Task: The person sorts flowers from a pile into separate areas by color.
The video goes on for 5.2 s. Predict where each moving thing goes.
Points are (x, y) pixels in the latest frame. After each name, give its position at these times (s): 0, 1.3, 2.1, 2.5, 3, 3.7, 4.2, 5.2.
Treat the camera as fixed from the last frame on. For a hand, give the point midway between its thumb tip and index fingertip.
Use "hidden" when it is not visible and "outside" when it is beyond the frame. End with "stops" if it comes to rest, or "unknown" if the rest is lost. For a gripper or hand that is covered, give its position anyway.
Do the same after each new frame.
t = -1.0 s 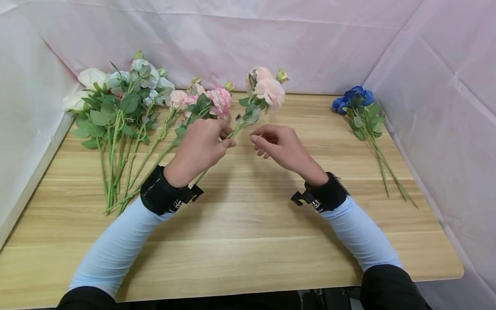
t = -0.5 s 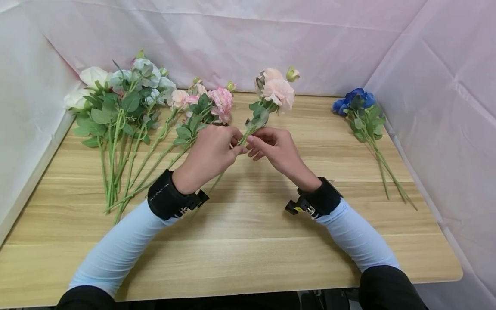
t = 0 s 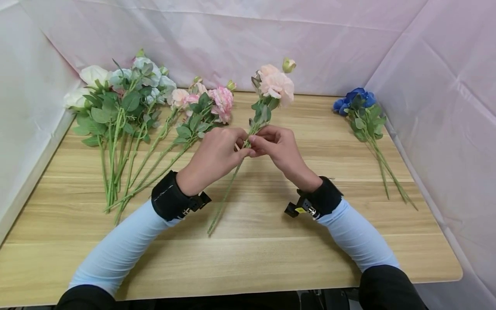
peach rose stem: (260, 119) (315, 100) (330, 115) (329, 118) (326, 115) stops
left hand: (250, 149) (246, 135) (244, 136) (244, 136) (243, 136) (240, 136) (188, 116) (153, 133)
right hand: (250, 138) (320, 116) (340, 130) (338, 134) (337, 132) (303, 125) (289, 134) (284, 137)

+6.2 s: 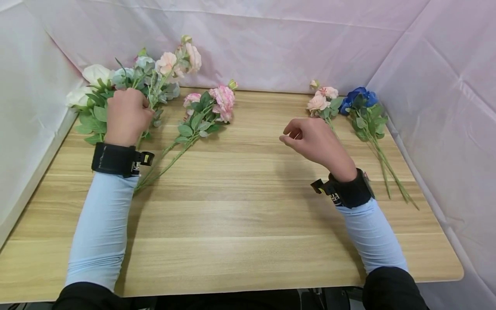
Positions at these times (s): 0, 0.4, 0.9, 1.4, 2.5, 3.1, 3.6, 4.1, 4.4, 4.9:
peach rose stem: (157, 92) (161, 87) (189, 87) (227, 103) (268, 117) (268, 108) (291, 97) (327, 98) (343, 98) (340, 108)
left hand: (139, 111) (147, 109) (175, 108) (210, 127) (248, 145) (256, 149) (250, 150) (247, 147) stops
right hand: (283, 137) (282, 138) (279, 139) (263, 139) (247, 142) (256, 136) (285, 124) (327, 117) (344, 115) (353, 125)

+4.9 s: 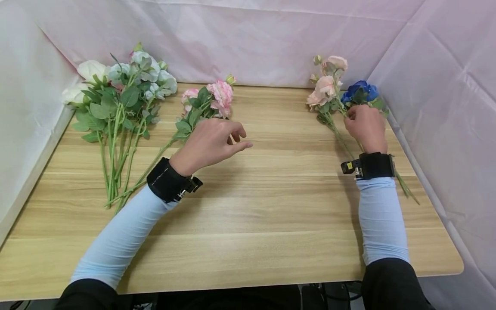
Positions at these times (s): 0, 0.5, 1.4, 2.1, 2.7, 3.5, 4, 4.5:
pink peony stem with bud: (189, 116) (189, 116) (189, 116) (189, 116) (189, 116) (189, 115) (187, 111) (180, 95)
left hand: (247, 142) (247, 143) (244, 140) (237, 138) (193, 114) (169, 130) (163, 125) (159, 113)
right hand: (353, 120) (348, 119) (355, 122) (289, 125) (284, 131) (281, 133) stops

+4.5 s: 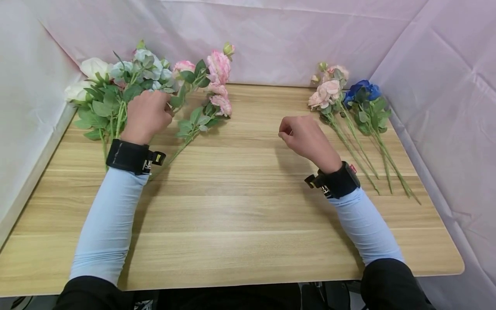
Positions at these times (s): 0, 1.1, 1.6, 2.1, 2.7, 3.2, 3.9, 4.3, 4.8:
pink peony stem with bud: (181, 93) (190, 89) (218, 98) (242, 113) (254, 120) (256, 119) (257, 120) (266, 115) (296, 102)
left hand: (161, 111) (180, 106) (205, 115) (227, 129) (243, 136) (248, 136) (253, 136) (253, 132) (247, 127)
right hand: (281, 135) (277, 135) (269, 136) (255, 138) (247, 136) (246, 133) (250, 131) (260, 126) (298, 113)

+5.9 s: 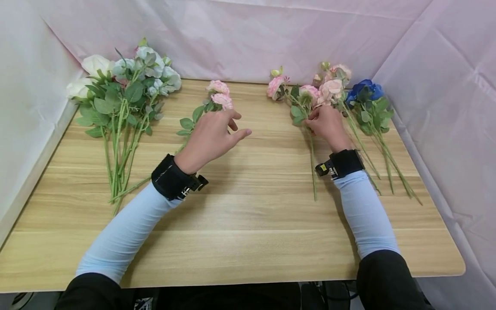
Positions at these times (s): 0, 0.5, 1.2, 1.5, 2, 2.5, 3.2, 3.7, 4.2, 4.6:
pink peony stem: (191, 128) (191, 128) (191, 128) (191, 128) (191, 128) (197, 126) (192, 116) (200, 109) (221, 114) (240, 123)
left hand: (245, 124) (245, 125) (244, 124) (241, 124) (212, 116) (189, 133) (180, 122) (189, 117) (213, 122) (233, 132)
right hand: (307, 122) (308, 121) (309, 112) (291, 117) (281, 124) (280, 125) (278, 126) (275, 129) (267, 127) (256, 129)

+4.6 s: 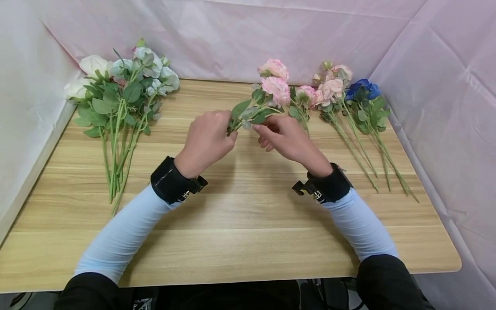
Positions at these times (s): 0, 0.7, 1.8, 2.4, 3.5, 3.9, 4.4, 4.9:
pink peony stem: (237, 121) (244, 126) (250, 127) (282, 117) (293, 118) stops
left hand: (231, 131) (239, 133) (253, 135) (246, 126) stops
right hand: (254, 129) (246, 131) (254, 127) (287, 110) (298, 110) (301, 110) (305, 108) (295, 109)

